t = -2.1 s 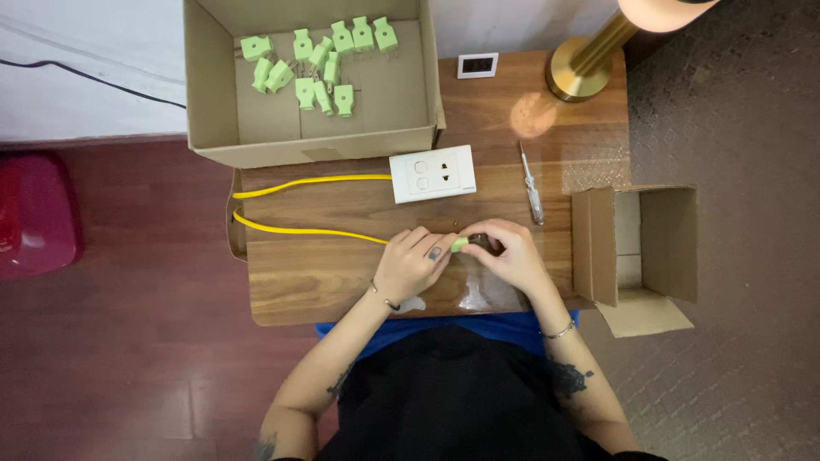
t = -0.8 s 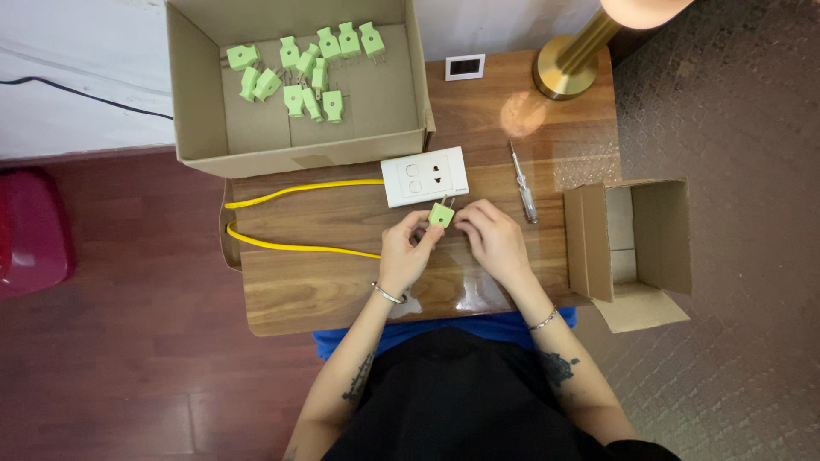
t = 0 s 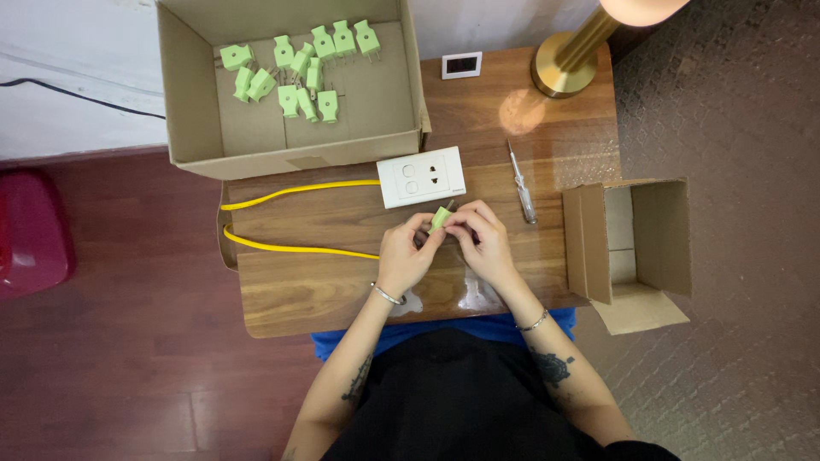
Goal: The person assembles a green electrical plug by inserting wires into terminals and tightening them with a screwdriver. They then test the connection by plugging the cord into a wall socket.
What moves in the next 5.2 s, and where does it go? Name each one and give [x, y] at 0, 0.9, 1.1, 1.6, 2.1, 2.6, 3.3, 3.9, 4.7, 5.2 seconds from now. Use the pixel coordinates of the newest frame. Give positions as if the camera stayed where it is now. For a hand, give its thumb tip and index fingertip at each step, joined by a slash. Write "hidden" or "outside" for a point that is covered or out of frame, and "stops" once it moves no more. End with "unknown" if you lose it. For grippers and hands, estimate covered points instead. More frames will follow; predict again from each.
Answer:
clear-handled screwdriver: [521, 186] [521, 186] [521, 186] [521, 186] [522, 189] [527, 215] [484, 257] [482, 255] [480, 250] [481, 247]
right hand: [448, 224]/[446, 225] [449, 224]/[449, 222] [453, 220]/[452, 219] [513, 213]/[512, 204] [520, 209]/[532, 205] [530, 227]/[537, 220] [489, 267]/[489, 261] [486, 268]/[490, 257] [490, 264]/[488, 250] [486, 256]/[499, 258]

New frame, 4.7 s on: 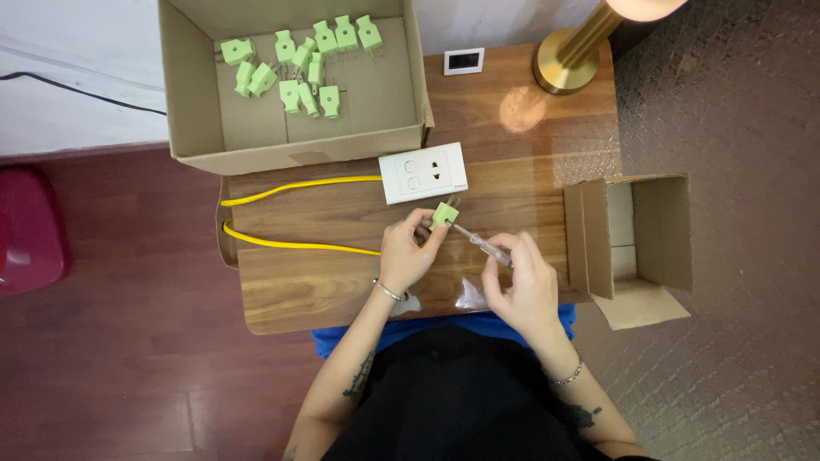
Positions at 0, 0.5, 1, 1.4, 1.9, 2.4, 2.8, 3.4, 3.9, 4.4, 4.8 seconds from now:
right hand: [492, 259]/[491, 244] [488, 251]/[501, 253] [491, 254]/[495, 232] [492, 250]/[489, 233] [486, 250]/[497, 219] [490, 253]/[491, 229] [493, 248]/[495, 222] [492, 246]/[490, 222] [487, 250]/[489, 239] [482, 244]/[502, 252] [479, 258]/[483, 237]

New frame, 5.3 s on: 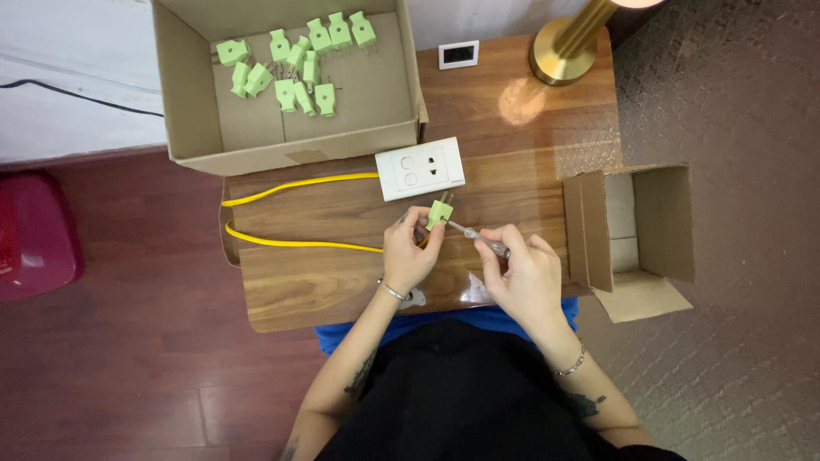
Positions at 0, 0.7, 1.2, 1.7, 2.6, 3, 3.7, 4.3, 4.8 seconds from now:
green electrical plug: [439, 213] [439, 212] [439, 210] [441, 213] [444, 214] [446, 215] [455, 219] [475, 165] [473, 162]
clear-handled screwdriver: [478, 237] [485, 244] [472, 248] [499, 217] [513, 186] [517, 185] [496, 179] stops
yellow power cord: [316, 243] [316, 244] [316, 244] [315, 245] [317, 243] [317, 244] [326, 235] [347, 199] [349, 198]
left hand: [439, 225]/[436, 219] [438, 224]/[434, 219] [437, 224]/[434, 217] [440, 227]/[436, 218] [443, 228]/[439, 218] [443, 229]/[441, 217] [456, 226]/[451, 207] [408, 209]/[392, 200] [421, 191]/[387, 165]
right hand: [478, 246]/[485, 241] [474, 236]/[491, 243] [479, 232]/[493, 240] [533, 211]/[529, 207] [521, 206]/[528, 208] [512, 212]/[516, 213] [459, 222]/[455, 209] [464, 169]/[471, 158] [462, 166]/[470, 153]

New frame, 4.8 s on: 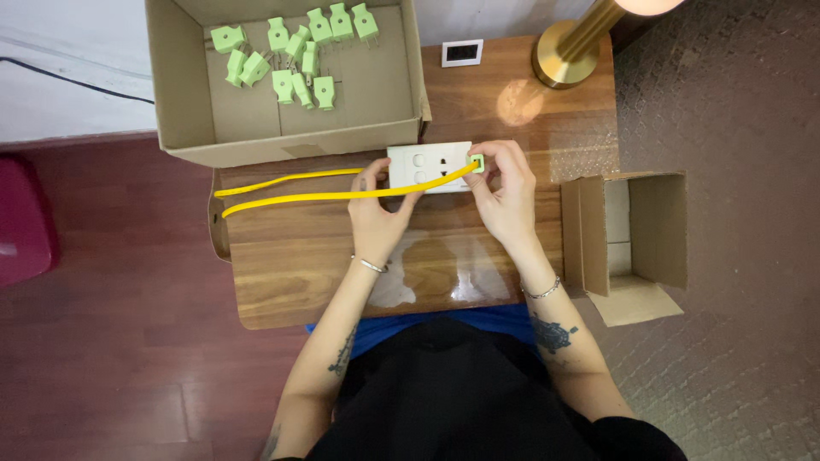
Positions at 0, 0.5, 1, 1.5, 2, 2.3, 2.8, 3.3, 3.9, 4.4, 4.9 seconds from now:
green electrical plug: [477, 163] [468, 154] [464, 156] [456, 160] stops
left hand: [422, 189]/[389, 162] [432, 187]/[403, 163] [432, 186]/[404, 163] [430, 186]/[408, 162] [444, 190]/[421, 153] [446, 191]/[430, 154] [445, 191]/[429, 158] [446, 190]/[426, 155] [444, 191]/[422, 159] [439, 188]/[423, 170] [440, 188]/[428, 171]
right hand: [465, 165]/[474, 153] [458, 159]/[463, 148] [452, 166]/[461, 148] stops

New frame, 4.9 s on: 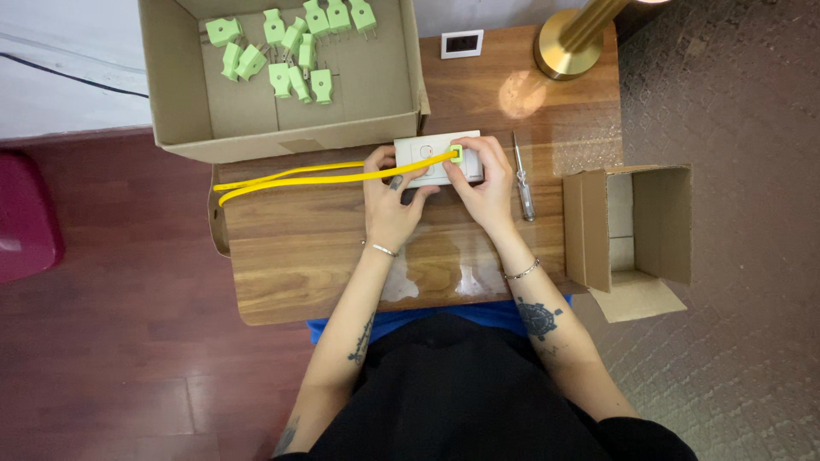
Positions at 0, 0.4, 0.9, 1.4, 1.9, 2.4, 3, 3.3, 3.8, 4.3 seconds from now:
left hand: [438, 183]/[426, 166] [438, 182]/[425, 168] [437, 182]/[426, 170] [438, 183]/[426, 169] [438, 185]/[421, 170] [434, 186]/[416, 175] [414, 177]/[409, 180] stops

